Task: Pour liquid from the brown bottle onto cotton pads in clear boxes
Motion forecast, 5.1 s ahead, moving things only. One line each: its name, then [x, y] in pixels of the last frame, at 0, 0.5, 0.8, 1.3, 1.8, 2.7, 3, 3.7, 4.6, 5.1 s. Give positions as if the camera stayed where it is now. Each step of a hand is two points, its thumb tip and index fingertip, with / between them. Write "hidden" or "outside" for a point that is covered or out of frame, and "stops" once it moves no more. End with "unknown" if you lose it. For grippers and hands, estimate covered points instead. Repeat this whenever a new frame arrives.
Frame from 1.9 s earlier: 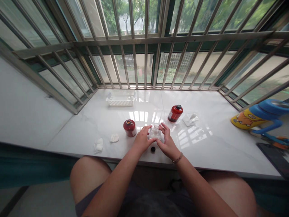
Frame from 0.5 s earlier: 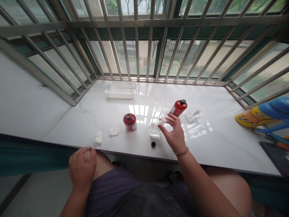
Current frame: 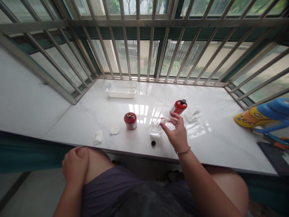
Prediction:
white pump with tube: [163, 121] [163, 121] [164, 121] [168, 120] [167, 122] [169, 123] [164, 131] [117, 141] [107, 138] [107, 138]
right hand: [162, 124]/[171, 114] [159, 124]/[169, 115] [160, 124]/[170, 115] [165, 123]/[175, 116] [162, 125]/[171, 117] [165, 127]/[176, 120] [160, 135]/[169, 126] [115, 144]/[113, 135] [109, 148]/[105, 147] [157, 135]/[165, 122]

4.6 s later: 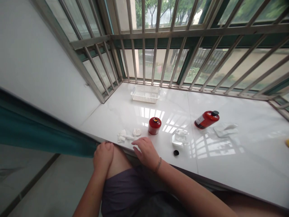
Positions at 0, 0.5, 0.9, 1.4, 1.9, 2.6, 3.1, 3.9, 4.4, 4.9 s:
clear square dispenser container: [180, 138] [180, 138] [181, 138] [199, 144] [210, 166] [199, 152] [196, 151] [193, 153] [198, 155] [196, 154]
uncapped reddish-brown bottle: [154, 126] [154, 126] [154, 126] [154, 126] [154, 124] [159, 137] [158, 140] [160, 143] [172, 151] [171, 151]
left hand: [111, 143]/[106, 143] [112, 142]/[106, 142] [112, 142]/[106, 142] [112, 142]/[107, 137] [163, 130]/[148, 118] [166, 143]/[156, 130] [165, 146]/[156, 133] [166, 150]/[157, 135] [172, 159]/[173, 142] [171, 159]/[173, 142]
right hand: [135, 148]/[132, 146] [184, 144]/[195, 132] [178, 142]/[183, 129] [193, 148]/[201, 139] [201, 170]/[212, 158] [192, 154]/[204, 147] [188, 154]/[204, 144] [188, 158]/[195, 145] [192, 161]/[198, 146] [191, 160]/[195, 144]

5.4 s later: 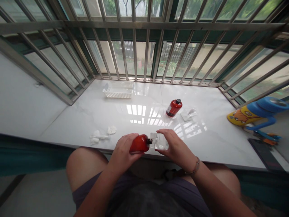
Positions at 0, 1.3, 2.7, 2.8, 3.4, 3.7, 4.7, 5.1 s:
clear square dispenser container: [159, 141] [158, 140] [160, 138] [162, 136] [182, 126] [185, 125] [165, 132] [165, 131]
uncapped reddish-brown bottle: [140, 143] [139, 144] [136, 143] [134, 141] [118, 139] [119, 139] [139, 139] [141, 139]
left hand: [141, 152]/[139, 135] [142, 153]/[138, 136] [140, 151]/[134, 135] [138, 149]/[131, 134] [125, 144]/[117, 132] [125, 144]/[117, 132] [141, 148]/[139, 128] [145, 150]/[142, 129]
right hand: [158, 148]/[156, 133] [161, 146]/[153, 133] [158, 145]/[157, 129] [159, 144]/[160, 127] [177, 136]/[181, 117] [179, 136]/[184, 114] [162, 139]/[163, 121] [163, 138]/[162, 121]

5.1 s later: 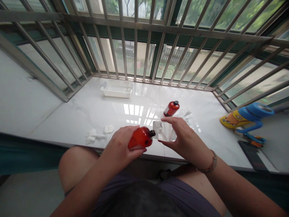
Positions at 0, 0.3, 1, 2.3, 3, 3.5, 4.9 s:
right hand: [162, 138]/[161, 121] [162, 137]/[160, 122] [164, 136]/[157, 122] [166, 137]/[157, 124] [166, 137]/[157, 124] [168, 137]/[157, 124] [167, 138]/[155, 125]

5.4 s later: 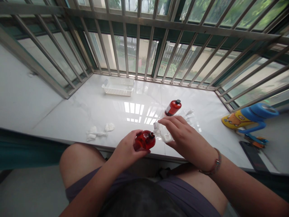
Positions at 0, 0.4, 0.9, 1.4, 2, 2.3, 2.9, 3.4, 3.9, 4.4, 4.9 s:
clear square dispenser container: [163, 133] [163, 133] [162, 134] [162, 134] [162, 135] [164, 135] [173, 139] stops
right hand: [168, 137]/[157, 125] [168, 138]/[157, 125] [167, 139]/[156, 127] [167, 139]/[155, 127] [167, 139]/[155, 127] [167, 140]/[158, 126] [170, 149]/[171, 126] [172, 153]/[169, 126] [170, 153]/[165, 128] stops

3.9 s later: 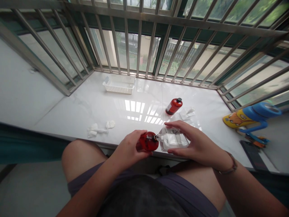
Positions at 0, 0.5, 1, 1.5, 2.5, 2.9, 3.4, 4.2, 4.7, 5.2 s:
right hand: [170, 150]/[166, 125] [170, 151]/[166, 126] [170, 150]/[166, 126] [170, 150]/[166, 126] [169, 149]/[164, 127] [169, 148]/[163, 127] [169, 148]/[162, 128] stops

